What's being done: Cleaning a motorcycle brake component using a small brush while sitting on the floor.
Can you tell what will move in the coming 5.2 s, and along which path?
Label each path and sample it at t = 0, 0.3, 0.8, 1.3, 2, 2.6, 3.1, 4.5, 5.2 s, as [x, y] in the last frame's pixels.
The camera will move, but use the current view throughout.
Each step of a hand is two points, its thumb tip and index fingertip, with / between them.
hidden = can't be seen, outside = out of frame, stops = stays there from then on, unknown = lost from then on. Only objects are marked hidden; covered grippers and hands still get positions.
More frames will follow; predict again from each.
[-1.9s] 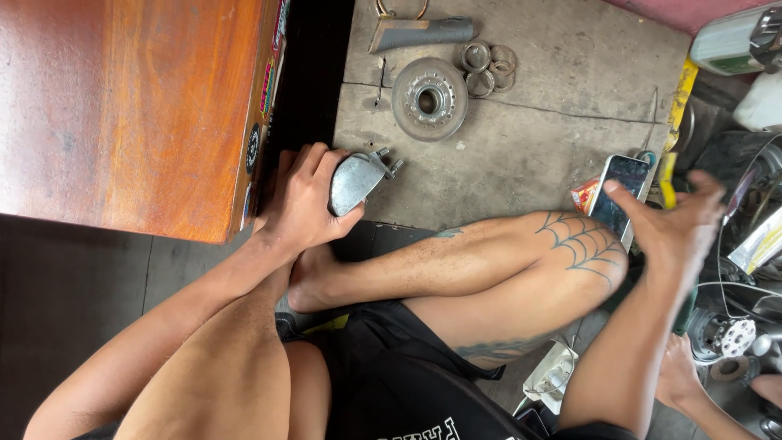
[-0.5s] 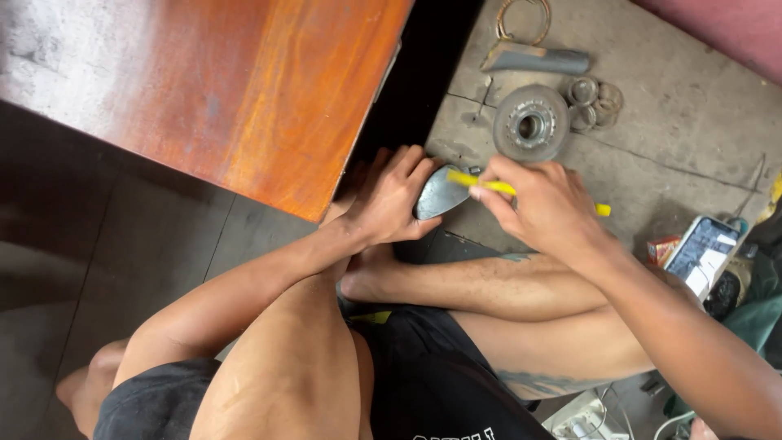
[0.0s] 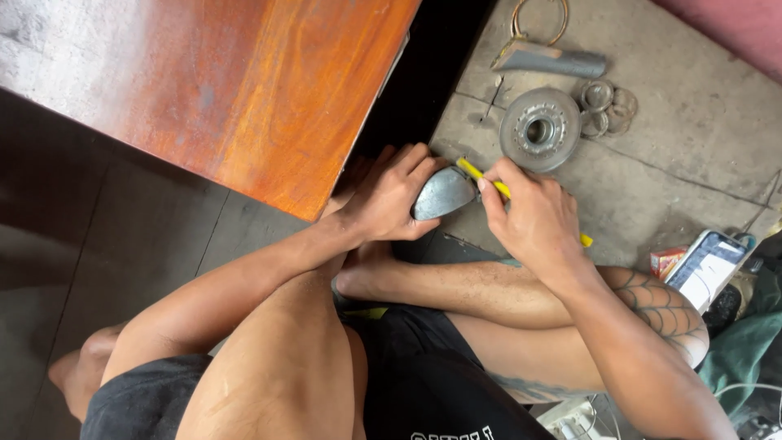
small yellow-handled brush: [506, 192] [506, 211] [484, 185] [526, 210] [517, 219] [495, 218] [524, 213] [519, 203] [517, 201]
left hand: [438, 217]/[444, 165] [440, 215]/[443, 164] [438, 214]/[444, 163] [447, 220]/[454, 154] [444, 218]/[440, 151] [451, 213]/[435, 149] [452, 218]/[454, 146] [438, 221]/[446, 149] [450, 221]/[438, 152]
right hand: [486, 187]/[492, 186] [494, 209]/[497, 209] [491, 200]/[495, 201] [521, 217]/[522, 207] [512, 221]/[505, 206] [487, 221]/[493, 220] [492, 202]/[494, 199] [474, 214]/[475, 209] [477, 203]/[476, 203]

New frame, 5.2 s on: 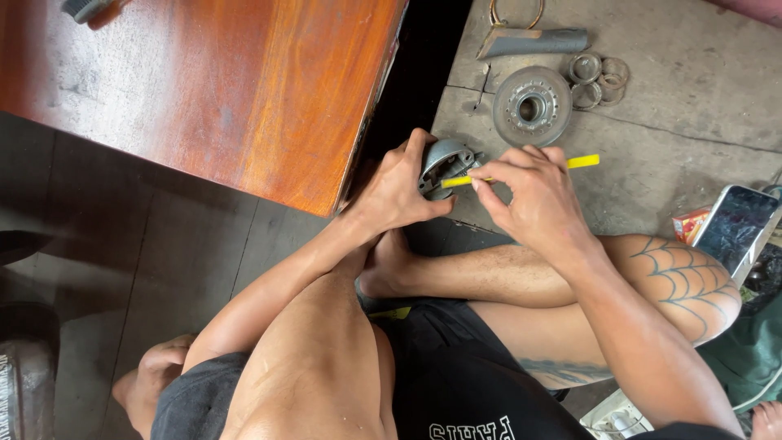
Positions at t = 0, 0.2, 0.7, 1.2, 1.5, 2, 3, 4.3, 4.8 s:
small yellow-handled brush: [513, 172] [519, 161] [503, 162] [502, 163] [502, 160] [507, 164] [452, 184] [451, 187] [541, 254]
left hand: [455, 204]/[434, 143] [452, 205]/[438, 149] [450, 204]/[441, 151] [455, 204]/[441, 151] [453, 203]/[442, 150] [453, 204]/[441, 149] [460, 211]/[438, 151] [462, 221]/[432, 164] [463, 216]/[429, 164]
right hand: [477, 182]/[476, 182] [480, 168]/[473, 164] [467, 174]/[459, 169] [464, 180]/[462, 177] [466, 175]/[463, 174] [465, 176]/[461, 171] [461, 185]/[460, 190] [467, 203]/[456, 210] [460, 214]/[455, 210]

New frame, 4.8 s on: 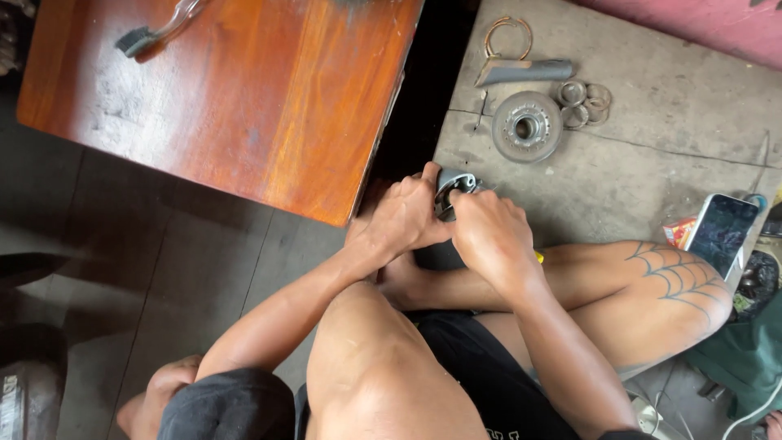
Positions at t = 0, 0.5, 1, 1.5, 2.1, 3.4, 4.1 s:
silver metal brake component with spring: [453, 192] [456, 193] [456, 192] [457, 192] [462, 193] [470, 188] [472, 185]
small yellow-handled brush: [538, 257] [455, 198] [453, 199] [457, 209] [521, 218] [517, 253] [468, 221]
left hand: [465, 225]/[432, 181] [467, 223]/[432, 180] [460, 213]/[433, 180] [461, 219]/[430, 179] [479, 225]/[454, 165] [463, 197]/[464, 167] [473, 176]/[472, 170]
right hand: [465, 222]/[458, 220] [468, 214]/[458, 218] [469, 211]/[457, 218] [477, 230]/[465, 235] [497, 202]/[505, 205] [509, 268]/[515, 235] [478, 262]/[463, 227]

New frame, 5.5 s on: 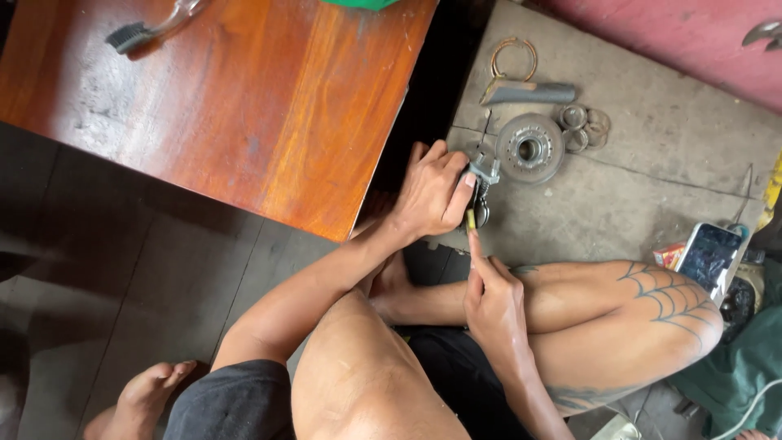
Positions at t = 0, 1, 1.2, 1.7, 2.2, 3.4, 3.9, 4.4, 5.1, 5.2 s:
silver metal brake component with spring: [479, 183] [483, 190] [485, 186] [484, 189] [477, 191] [483, 202] [482, 197] [483, 190] stops
small yellow-handled brush: [472, 225] [475, 224] [475, 221] [474, 223] [488, 277] hidden [469, 226] [475, 215] stops
left hand: [473, 179]/[466, 173] [484, 185]/[468, 181] [482, 183]/[467, 180] [481, 184]/[467, 181] [468, 181]/[467, 175] [480, 206]/[475, 190] [477, 197]/[475, 183] [481, 187]/[472, 180] [480, 183]/[473, 179] [478, 179]/[471, 177]
right hand: [477, 266]/[467, 230] [478, 249]/[467, 220] [481, 257]/[472, 228] [480, 261]/[471, 235] [493, 296]/[479, 263] [492, 256]/[460, 243] [483, 260]/[458, 234] [485, 250]/[469, 215] [481, 262]/[470, 220] [478, 264]/[466, 226]

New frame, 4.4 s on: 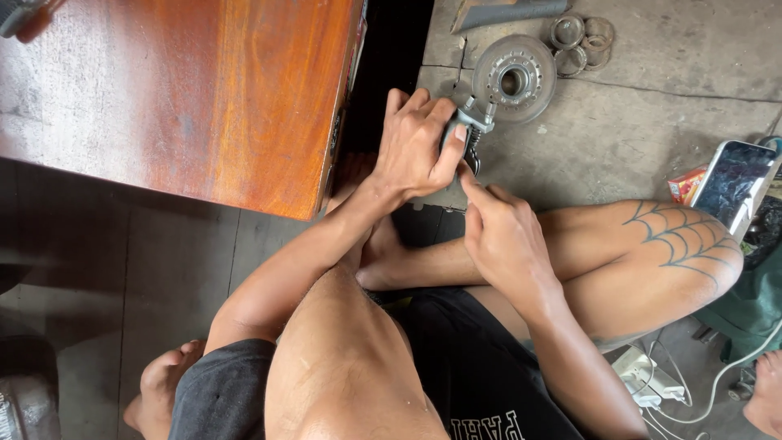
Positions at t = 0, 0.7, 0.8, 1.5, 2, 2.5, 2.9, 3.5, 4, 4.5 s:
small yellow-handled brush: [462, 165] [460, 167] [458, 167] [454, 185] [456, 177] [461, 152] [464, 152] [467, 160] [466, 167] [465, 172]
left hand: [464, 131]/[455, 124] [463, 127]/[456, 123] [460, 123]/[454, 120] [454, 119]/[451, 110] [460, 114]/[448, 114] [461, 117]/[448, 116] [466, 115]/[451, 114] [468, 119]/[452, 120] [469, 120]/[450, 122] [472, 127]/[450, 122]
right hand: [478, 203]/[455, 166] [475, 217]/[457, 172] [472, 220]/[453, 178] [474, 234]/[450, 191] [467, 229]/[455, 185] [474, 201]/[457, 162] [479, 196]/[460, 157] [482, 205]/[461, 167] [482, 224]/[464, 176] [480, 222]/[458, 182]

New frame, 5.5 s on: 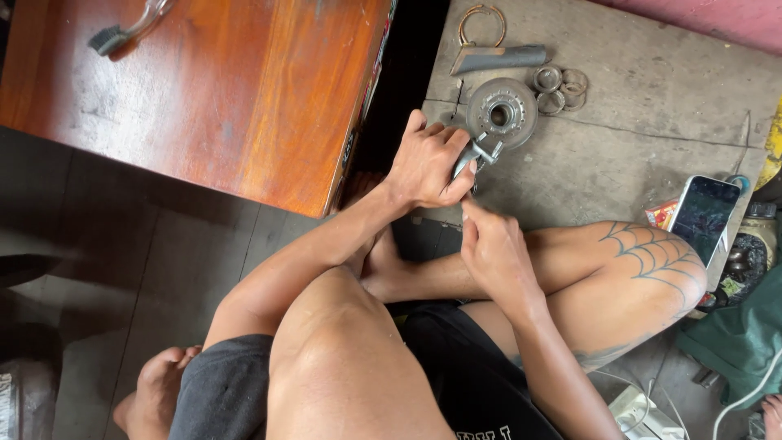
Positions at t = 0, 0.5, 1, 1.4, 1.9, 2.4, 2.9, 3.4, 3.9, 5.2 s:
small yellow-handled brush: [461, 186] [459, 185] [457, 185] [460, 195] [472, 195] [466, 211] [468, 209] [478, 224] [465, 183] [460, 183]
left hand: [476, 164]/[461, 152] [461, 160]/[457, 146] [459, 158]/[456, 140] [461, 159]/[457, 141] [477, 150]/[459, 145] [479, 151]/[459, 146] [477, 150]/[459, 145] [471, 151]/[458, 142] [464, 152]/[455, 146] [454, 149]/[454, 140]
right hand: [470, 222]/[451, 206] [471, 224]/[455, 190] [470, 234]/[456, 197] [473, 245]/[455, 203] [485, 244]/[467, 203] [476, 240]/[460, 204] [480, 241]/[467, 208] [484, 242]/[466, 207] [483, 216]/[464, 193] [477, 216]/[457, 187]

